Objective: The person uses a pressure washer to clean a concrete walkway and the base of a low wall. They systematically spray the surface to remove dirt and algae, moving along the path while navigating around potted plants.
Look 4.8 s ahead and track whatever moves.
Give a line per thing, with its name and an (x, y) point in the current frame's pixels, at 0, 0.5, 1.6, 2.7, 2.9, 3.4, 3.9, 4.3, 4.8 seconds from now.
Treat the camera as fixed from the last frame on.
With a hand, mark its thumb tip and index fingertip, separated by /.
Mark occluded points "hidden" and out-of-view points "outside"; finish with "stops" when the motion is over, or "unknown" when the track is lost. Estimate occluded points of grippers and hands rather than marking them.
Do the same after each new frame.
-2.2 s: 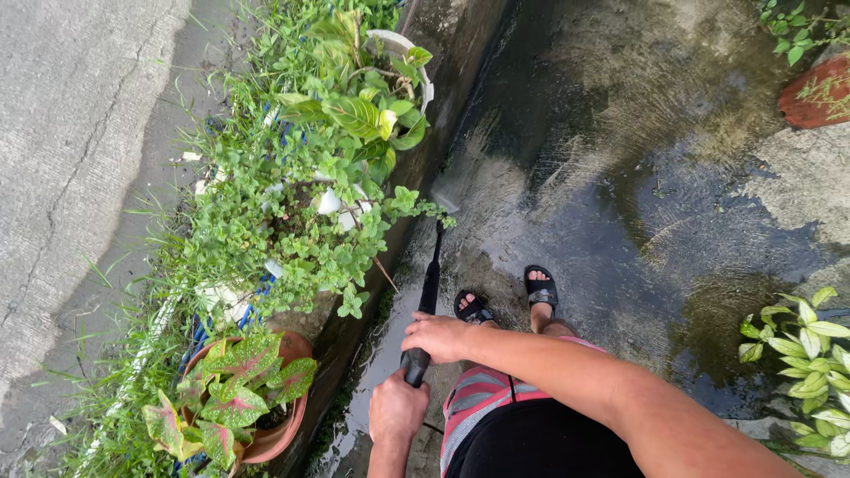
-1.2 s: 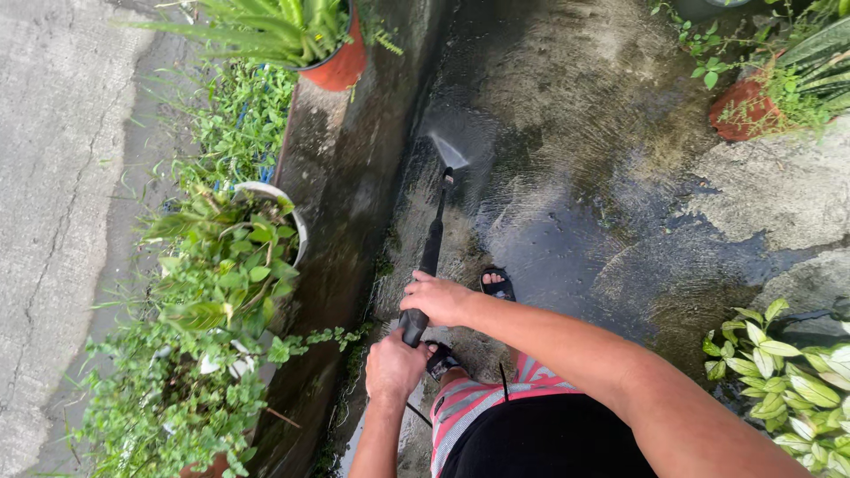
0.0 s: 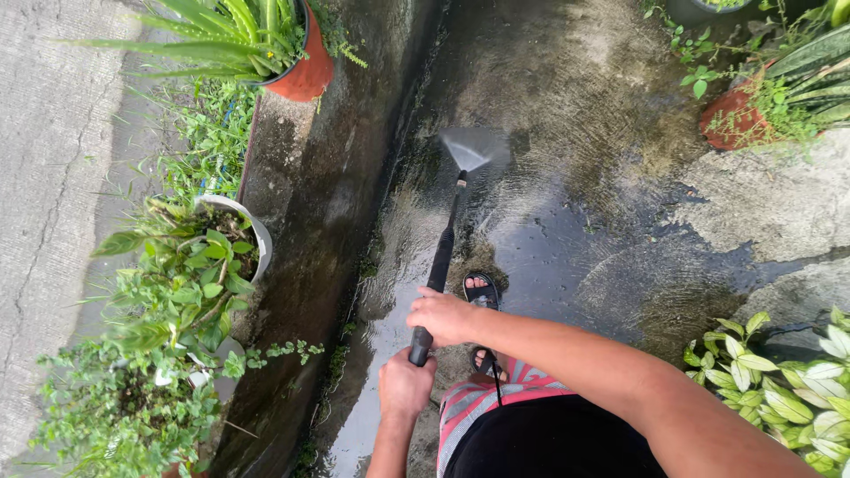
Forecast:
black pressure washer wand: (440, 264) (416, 363) (499, 272) (500, 246) (468, 257) (451, 174) (420, 222) (406, 225) (386, 227)
left hand: (431, 360)/(421, 360) (430, 465)/(417, 457) (524, 349)/(510, 349) (523, 318)/(507, 320) (497, 330)/(480, 332) (465, 237)/(453, 241) (436, 285)/(424, 288) (421, 288)/(411, 292) (401, 285)/(393, 289)
right hand: (430, 346)/(421, 332) (429, 437)/(406, 435) (520, 336)/(494, 335) (517, 307)/(491, 308) (486, 320)/(466, 320) (474, 234)/(446, 230) (440, 280)/(418, 279) (431, 284)/(406, 282) (417, 281)/(390, 282)

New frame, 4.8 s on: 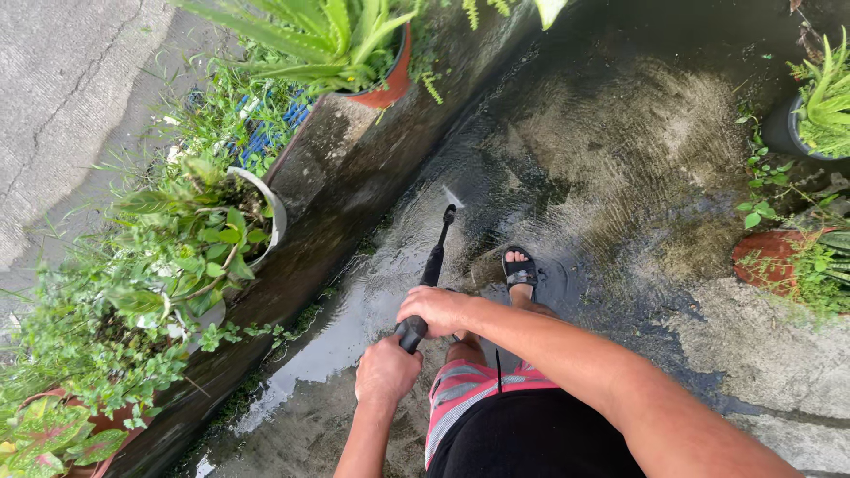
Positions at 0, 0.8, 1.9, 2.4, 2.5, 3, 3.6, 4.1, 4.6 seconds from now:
black pressure washer wand: (430, 275) (486, 230) (534, 236) (545, 253) (532, 257) (475, 283) (540, 298) (581, 287) (527, 316)
left hand: (416, 355)/(405, 347) (468, 306)/(457, 295) (510, 310)/(498, 297) (517, 321)/(506, 314) (508, 325)/(494, 317) (463, 355)/(449, 347) (528, 376)/(517, 366) (582, 365)/(569, 358) (545, 398)/(537, 394)
right hand: (427, 336)/(402, 323) (473, 290)/(451, 271) (508, 296)/(490, 277) (519, 311)/(500, 290) (507, 315)/(489, 294) (465, 341)/(443, 325) (530, 356)/(505, 336) (572, 347)/(548, 329) (533, 373)/(507, 362)

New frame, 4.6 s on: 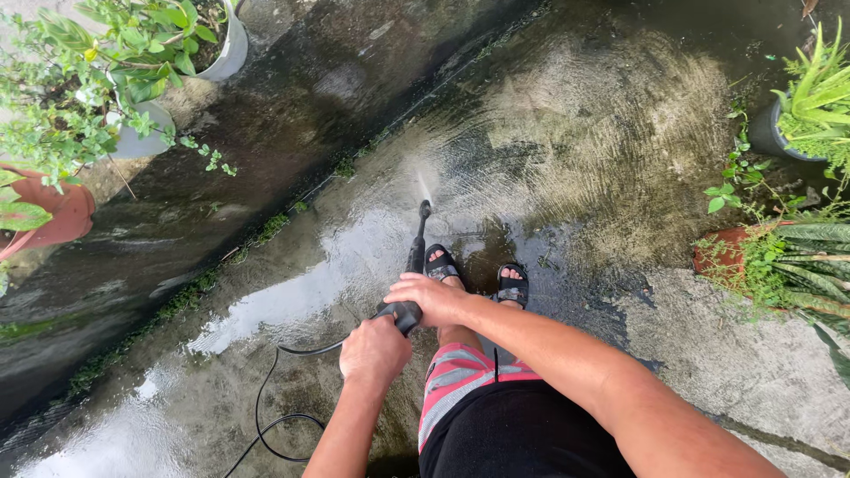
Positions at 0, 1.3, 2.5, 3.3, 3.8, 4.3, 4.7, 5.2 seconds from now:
black pressure washer wand: (414, 262) (397, 229) (431, 130) (349, 184) (327, 191) (360, 167) (371, 158) (384, 151)
left hand: (393, 335)/(392, 332) (362, 302)/(365, 295) (404, 194)/(405, 194) (339, 254)/(334, 254) (299, 256)/(304, 254) (329, 229)/(332, 228) (339, 217)/(340, 215) (350, 206)/(352, 206)
right hand: (409, 319)/(387, 303) (393, 289)/(370, 267) (431, 199)/(404, 178) (365, 256)/(336, 236) (332, 259)/(308, 237) (361, 230)/(337, 217) (376, 219)/(351, 208) (386, 212)/(362, 200)

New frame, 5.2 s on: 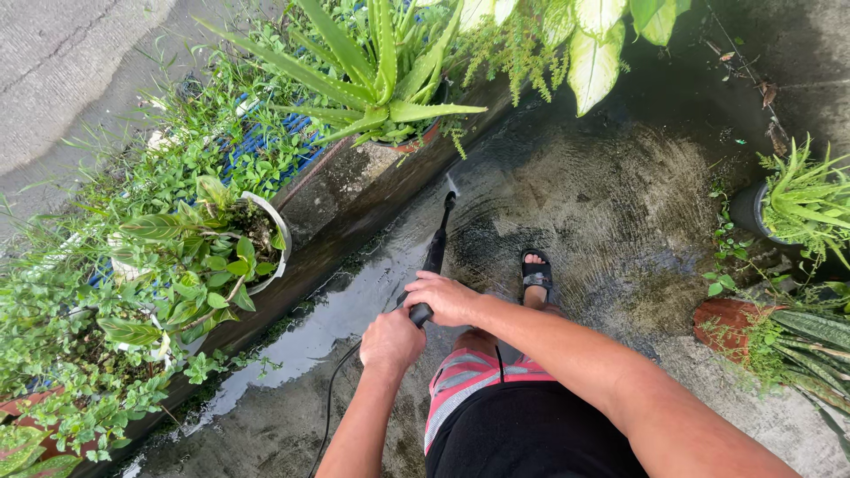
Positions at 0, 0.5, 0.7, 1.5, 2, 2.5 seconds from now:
black pressure washer wand: (433, 260) (441, 253) (445, 253) (534, 232) (517, 236) (406, 285)
left hand: (413, 328)/(409, 322) (422, 321)/(415, 314) (425, 322)/(418, 315) (510, 296)/(498, 283) (483, 311)/(471, 297) (366, 356)/(356, 344)
right hand: (434, 316)/(407, 306) (436, 311)/(413, 300) (438, 312)/(416, 301) (517, 287)/(494, 271) (487, 301)/(467, 284) (379, 341)/(361, 333)

